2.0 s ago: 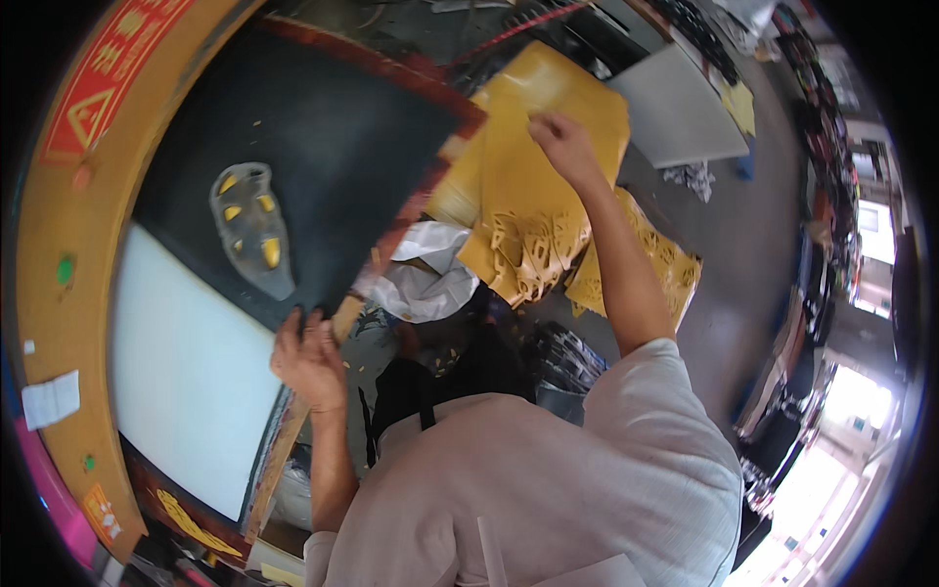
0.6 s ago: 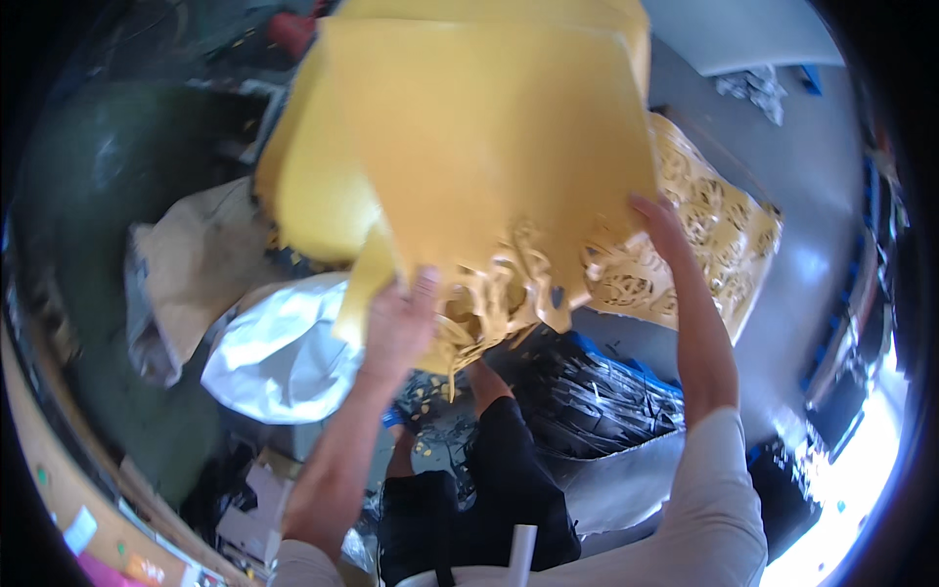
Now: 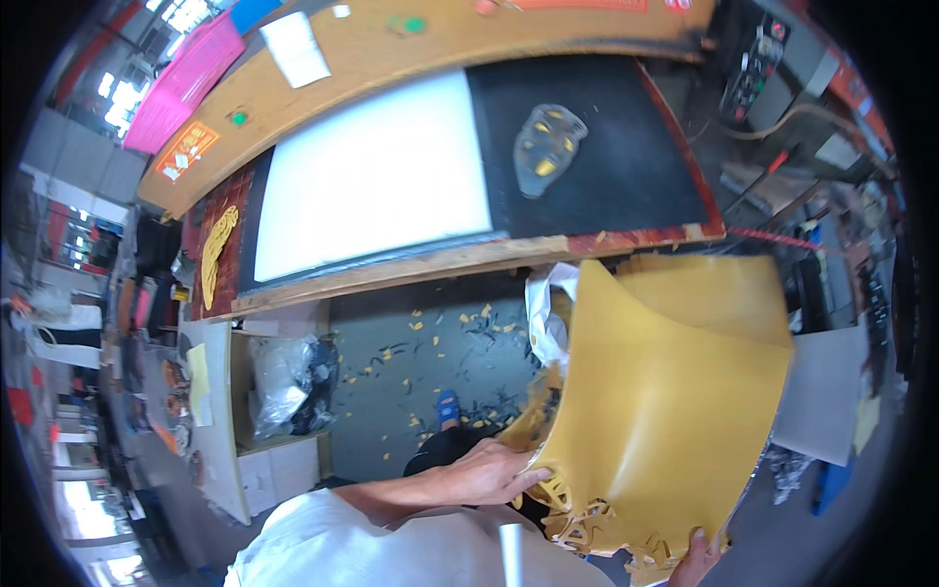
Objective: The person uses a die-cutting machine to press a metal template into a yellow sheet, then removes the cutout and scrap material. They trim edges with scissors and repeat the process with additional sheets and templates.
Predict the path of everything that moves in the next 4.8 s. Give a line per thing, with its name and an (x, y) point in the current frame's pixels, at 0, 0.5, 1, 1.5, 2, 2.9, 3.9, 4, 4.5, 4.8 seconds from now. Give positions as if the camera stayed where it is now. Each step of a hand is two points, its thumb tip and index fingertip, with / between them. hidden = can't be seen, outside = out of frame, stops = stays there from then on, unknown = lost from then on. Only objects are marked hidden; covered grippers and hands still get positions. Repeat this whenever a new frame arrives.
yellow sheet with cut-out edge: (660, 418) (416, 269) (384, 220) (383, 198) (369, 194) stops
left hand: (543, 474)/(545, 461) (241, 416)/(256, 408) (280, 307)/(292, 306) (282, 274)/(275, 288) (261, 269)/(263, 280) (283, 292)/(287, 293) (447, 386)/(447, 390) (447, 384)/(447, 388) (450, 352)/(454, 357) (437, 361)/(441, 365)
right hand: (700, 528)/(713, 519) (661, 446)/(679, 405) (508, 236)/(508, 239) (493, 193)/(503, 203) (480, 194)/(482, 189) (448, 371)/(450, 375) (405, 353)/(407, 358) (405, 352)/(407, 357) (405, 338)/(408, 344) (404, 337)/(407, 343)

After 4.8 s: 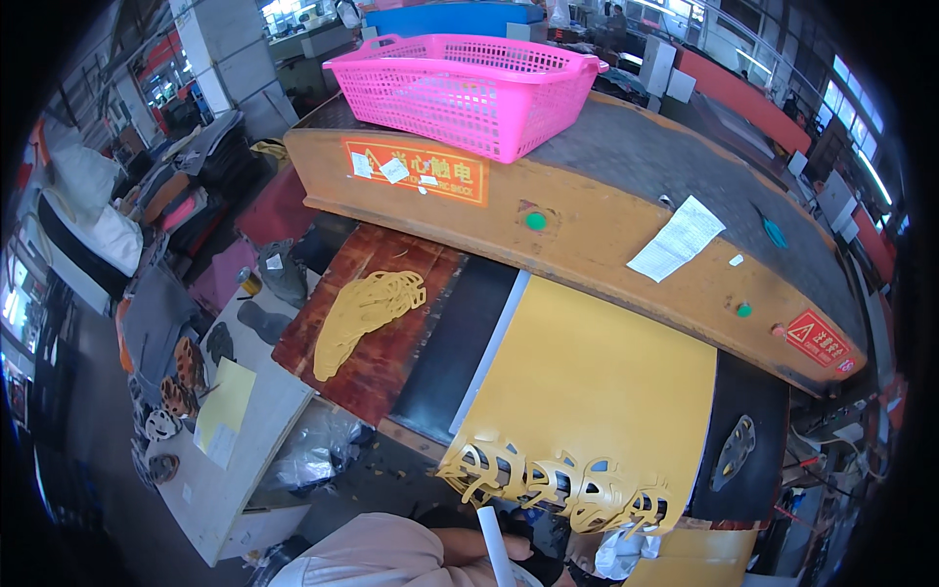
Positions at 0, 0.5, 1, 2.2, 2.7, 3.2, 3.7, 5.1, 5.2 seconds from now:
left hand: (536, 545)/(531, 544) (524, 544)/(520, 544) (521, 541)/(518, 541) (527, 539)/(531, 535) (508, 532)/(506, 533) (524, 503)/(533, 498) (416, 546)/(534, 537) outside outside
right hand: (547, 537)/(545, 540) (545, 547)/(542, 549) (542, 545)/(538, 548) (552, 544)/(547, 546) (551, 554)/(546, 555) (592, 550)/(584, 552) (501, 533)/(477, 522) (448, 546)/(446, 539) (446, 547)/(448, 543)

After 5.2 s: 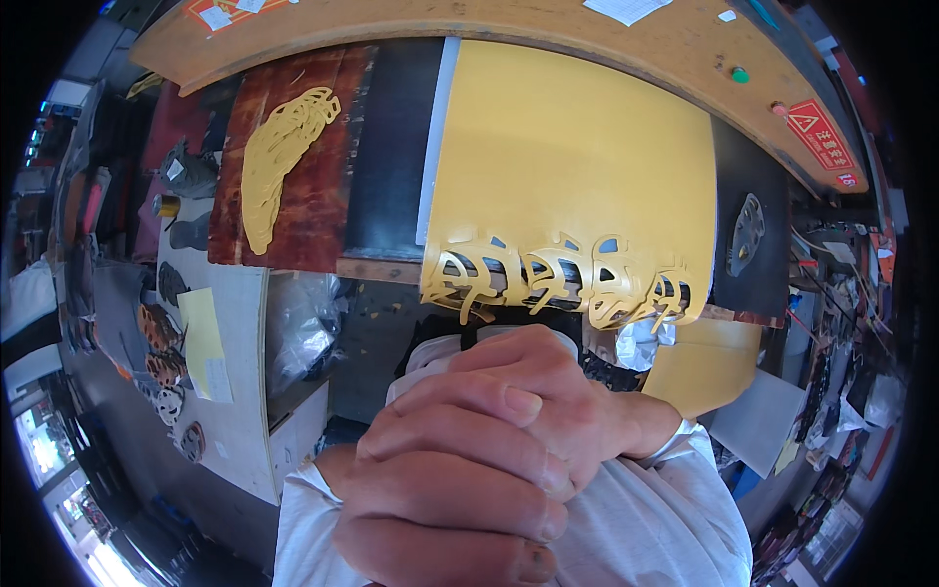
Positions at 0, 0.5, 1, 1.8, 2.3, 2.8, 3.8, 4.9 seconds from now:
yellow sheet with cut-out edge: (575, 179) (575, 179) (575, 179) (575, 179) (598, 190) (597, 179) (580, 175) (573, 157)
gray metal cutting die: (745, 233) (745, 233) (745, 233) (745, 233) (745, 233) (745, 233) (754, 217) (537, 55)
left hand: outside/(519, 544) (370, 586)/(529, 523) (371, 566)/(520, 512) (422, 262)/(453, 275) (469, 225)/(468, 224) (391, 235)/(388, 255) (432, 220)/(427, 189) (413, 252)/(407, 255)
right hand: (448, 444)/(450, 431) (480, 436)/(469, 418) (467, 436)/(455, 417) (585, 384)/(585, 386) (580, 382)/(576, 386) (694, 294)/(696, 291) (734, 222)/(745, 215) (583, 176)/(588, 168)

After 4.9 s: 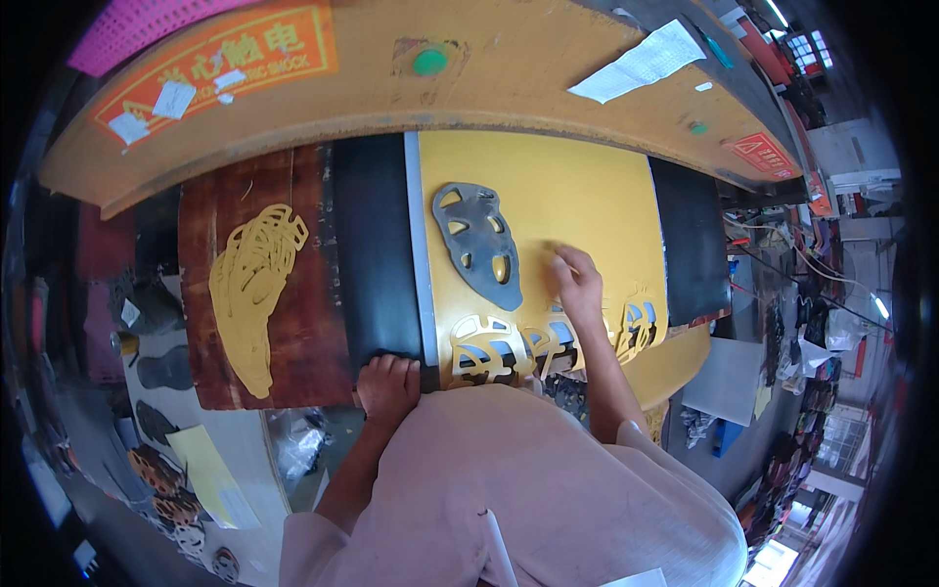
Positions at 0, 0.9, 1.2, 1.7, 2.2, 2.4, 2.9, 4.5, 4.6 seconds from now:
yellow sheet with cut-out edge: (543, 242) (521, 165) (533, 176) (535, 170) (583, 197) (553, 166) stops
sliding press table with black mat and white board: (521, 247) (496, 179) (506, 189) (506, 187) (511, 192) (506, 204) (533, 220) (504, 238) (508, 248)
left hand: (415, 364)/(409, 366) (382, 173)/(372, 188) (379, 172)/(370, 187) (372, 174)/(362, 190) (361, 219)/(351, 231) (350, 243)/(337, 256) (513, 225)/(491, 217) (482, 313)/(448, 292) (477, 325)/(441, 303)
right hand: (557, 261)/(557, 249) (636, 160)/(638, 153) (594, 189)/(601, 175) (588, 192)/(600, 173) (646, 235)/(644, 230) (712, 259)/(705, 256) (767, 229)/(763, 226) (752, 224)/(754, 222) (745, 232)/(746, 230)

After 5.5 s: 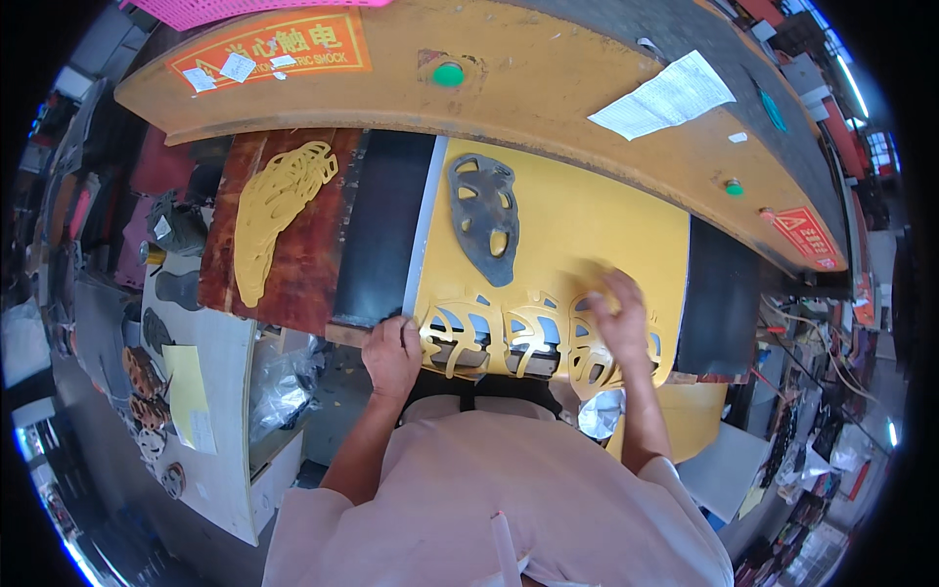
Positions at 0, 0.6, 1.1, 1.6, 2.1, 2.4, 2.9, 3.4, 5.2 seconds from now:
gray metal cutting die: (484, 214) (520, 190) (546, 190) (594, 205) (600, 222) stops
yellow lattice cutout piece: hidden hidden (490, 218) (486, 211) (484, 212) (499, 199) (489, 213) (377, 235) (400, 262)
sliding press table with black mat and white board: (543, 257) (548, 232) stops
left hand: (409, 325)/(404, 322) (471, 276)/(467, 275) (493, 185)/(497, 195) (463, 155)/(473, 161) (468, 170)/(481, 173) (496, 212)/(505, 217) (497, 233)/(507, 244) (361, 215)/(349, 249) (395, 270)/(407, 270)
right hand: (590, 296)/(601, 276) (517, 217)/(523, 192) (558, 214)/(555, 191) (572, 239)/(589, 214) (486, 160)/(485, 165) (524, 146)/(514, 146) (547, 219)/(544, 207) (541, 220)/(537, 207) (408, 273)/(411, 261)

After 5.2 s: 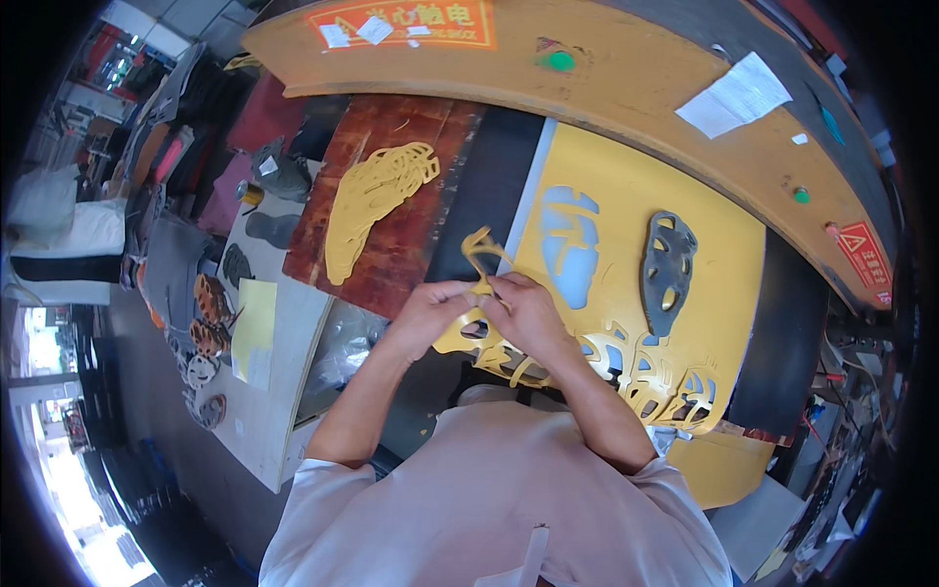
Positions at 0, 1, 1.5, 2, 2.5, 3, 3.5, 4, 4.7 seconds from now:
gray metal cutting die: (668, 270) (668, 270) (668, 270) (668, 270) (668, 270) (668, 248) (744, 380) (749, 423) (638, 245)
yellow lattice cutout piece: (478, 286) (474, 311) (476, 315) (454, 313) (376, 208) stops
left hand: (474, 294)/(485, 295) (455, 316)/(464, 320) (464, 324)/(470, 329) (445, 305)/(458, 310) (366, 167)/(362, 166) (590, 293)/(593, 259) (636, 218)/(629, 186) (661, 398)/(671, 376) (553, 367)/(559, 357)
right hand: (485, 298)/(489, 288) (484, 303)/(486, 293) (490, 270)/(493, 246) (520, 279)/(527, 245) (569, 305)/(566, 296) (636, 281)/(664, 252) (727, 397)/(745, 373) (737, 438)/(753, 413) (610, 276)/(624, 250)

